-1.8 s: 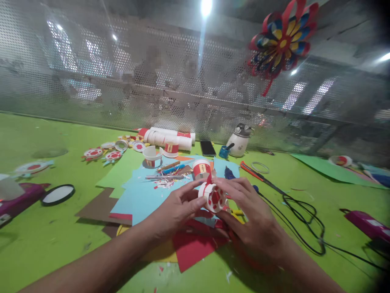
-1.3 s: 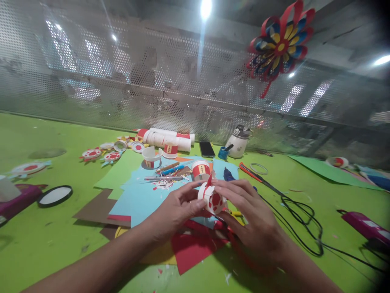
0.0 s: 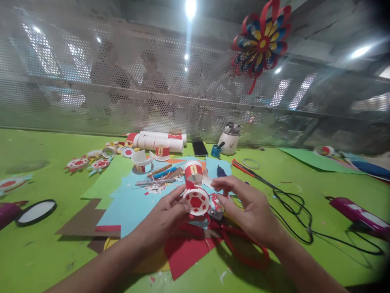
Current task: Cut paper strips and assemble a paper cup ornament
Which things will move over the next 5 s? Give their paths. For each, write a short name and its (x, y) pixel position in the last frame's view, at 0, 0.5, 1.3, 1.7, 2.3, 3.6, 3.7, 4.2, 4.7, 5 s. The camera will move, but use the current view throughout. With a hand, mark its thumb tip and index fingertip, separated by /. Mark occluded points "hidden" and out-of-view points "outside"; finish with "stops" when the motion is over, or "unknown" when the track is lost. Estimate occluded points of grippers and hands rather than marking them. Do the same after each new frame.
paper cup bottom with red spot pattern: (196, 202) (199, 207) (196, 208) (196, 208) (195, 204) (206, 203) (205, 207) (206, 219) stops
white cup bottom with red paper strip: (190, 190) (191, 197) (202, 223) (201, 221) hidden (184, 196) (183, 196) (192, 212) (197, 211) (197, 209)
left hand: (196, 205)/(199, 184) (198, 214)/(209, 195) (198, 208)/(206, 197) (197, 199)/(203, 198) (191, 194)/(200, 196) (187, 198)/(184, 191) (186, 194)/(180, 191) (200, 203)/(198, 195) (205, 205)/(203, 194) (204, 205)/(202, 193)
right hand: (221, 196)/(213, 186) (211, 207)/(204, 202) (204, 207)/(197, 198) (202, 205)/(200, 195) (208, 201)/(201, 190) (209, 210)/(204, 185) (210, 216)/(202, 190) (194, 205)/(197, 206) (199, 196)/(199, 205) (200, 195)/(203, 205)

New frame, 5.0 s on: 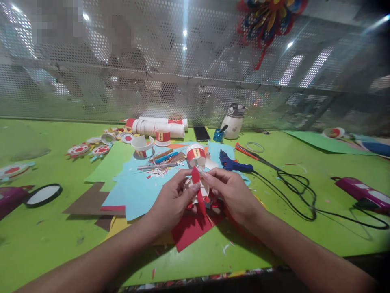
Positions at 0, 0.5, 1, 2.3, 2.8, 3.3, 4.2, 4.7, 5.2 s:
left hand: (206, 185)/(204, 174) (205, 188)/(205, 176) (205, 184)/(199, 176) (200, 182)/(201, 184) (199, 178)/(200, 181) (196, 178)/(192, 192) (194, 176)/(197, 183) (192, 180)/(193, 176) (191, 180)/(191, 168)
right hand: (202, 175)/(205, 186) (204, 179)/(208, 183) (215, 170)/(210, 169) (199, 182)/(198, 181) (202, 180)/(201, 181) (201, 181)/(204, 184) (203, 178)/(202, 181) (203, 178)/(203, 179) (203, 178)/(203, 178)

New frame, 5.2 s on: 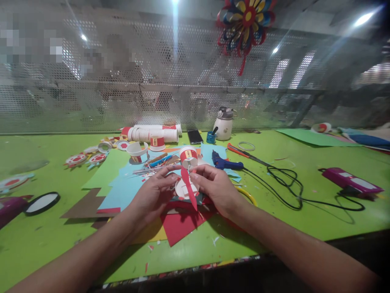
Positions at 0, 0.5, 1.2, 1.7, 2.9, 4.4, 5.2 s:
white cup bottom with red paper strip: (188, 187) (188, 186) (193, 179) (196, 178) (194, 177) (188, 175) (188, 172)
left hand: (181, 178)/(181, 167) (181, 176)/(182, 165) (190, 187)/(190, 189) (190, 191)/(194, 188) (190, 183)/(184, 169) (183, 176)/(185, 181) (181, 174)/(188, 177)
right hand: (189, 174)/(191, 175) (191, 173)/(192, 174) (197, 167)/(197, 165) (199, 165)/(199, 164) (198, 168)/(196, 170) (193, 180)/(191, 164) (192, 178)/(192, 163)

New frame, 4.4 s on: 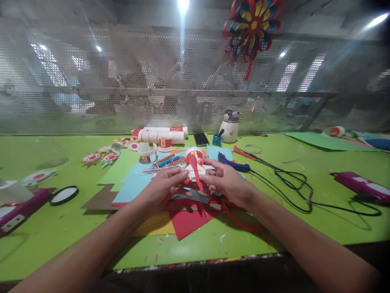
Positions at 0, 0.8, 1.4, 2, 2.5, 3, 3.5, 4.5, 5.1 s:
paper cup bottom with red spot pattern: (208, 190) (208, 190) (208, 190) (208, 190) (208, 190) (208, 189) (215, 160) (194, 174) (193, 175)
white cup bottom with red paper strip: (196, 173) (196, 170) (192, 170) (194, 178) (187, 172) (185, 173) (188, 171) (190, 174) (189, 175)
left hand: (191, 173)/(193, 178) (190, 171)/(196, 174) (187, 172)/(192, 174) (189, 173)/(190, 175) (183, 169)/(183, 170) (181, 169)/(180, 170) (186, 172)/(184, 174) (190, 177)/(196, 164) (191, 182)/(196, 166)
right hand: (201, 177)/(198, 163) (200, 175)/(199, 162) (208, 160)/(203, 169) (199, 176)/(202, 182) (208, 173)/(210, 174) (203, 194)/(198, 182) (213, 169)/(209, 146) (201, 185)/(195, 161) (199, 184)/(193, 165)

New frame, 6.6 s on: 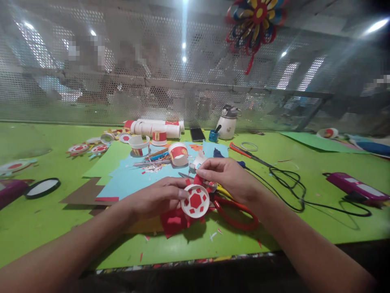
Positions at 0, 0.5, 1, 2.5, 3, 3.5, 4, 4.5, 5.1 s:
paper cup bottom with red spot pattern: (196, 201) (189, 180) (189, 178) (188, 180) (188, 179) (186, 178) (187, 172) (186, 170) (187, 168)
white cup bottom with red paper strip: (196, 183) (181, 180) (180, 180) (182, 183) (181, 182) (177, 181) (178, 168) stops
left hand: (191, 196)/(201, 190) (187, 175)/(196, 171) (182, 171)/(192, 172) (182, 174)/(190, 177) (183, 173)/(189, 175) (182, 166)/(191, 169) (186, 173)/(187, 158) (188, 178)/(184, 159) (185, 179)/(188, 155)
right hand: (196, 174)/(200, 177) (196, 179)/(191, 162) (192, 186)/(184, 166) (192, 186)/(184, 173) (191, 185)/(183, 172) (188, 186)/(181, 167) (192, 182)/(187, 159) (193, 184)/(185, 157) (196, 184)/(189, 155)

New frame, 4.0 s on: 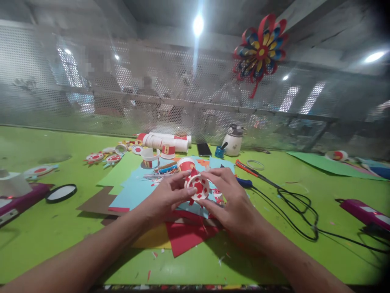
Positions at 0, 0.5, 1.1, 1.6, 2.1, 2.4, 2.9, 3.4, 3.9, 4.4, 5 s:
paper cup bottom with red spot pattern: (198, 188) (197, 186) (199, 184) (199, 185) (199, 187) (198, 188) (200, 185) (201, 183) (195, 190) (194, 186) (205, 206)
white cup bottom with red paper strip: (190, 183) (190, 184) (192, 183) (191, 184) (191, 185) (191, 185) (192, 182) (193, 181) (190, 181) (188, 184) (197, 200)
left hand: (198, 189)/(197, 174) (200, 195)/(195, 175) (199, 195)/(200, 172) (198, 199)/(198, 172) (196, 202)/(198, 172) (195, 205)/(197, 171) (197, 196)/(201, 170) (198, 190)/(203, 171) (202, 184)/(201, 174) (196, 189)/(196, 184) (205, 207)/(209, 199)
right hand: (202, 198)/(199, 175) (203, 200)/(198, 174) (207, 200)/(202, 172) (208, 200)/(205, 173) (210, 200)/(204, 175) (210, 200)/(203, 176) (208, 198)/(205, 173) (208, 195)/(200, 173) (200, 199)/(197, 177) (202, 197)/(198, 180) (208, 188)/(208, 194)

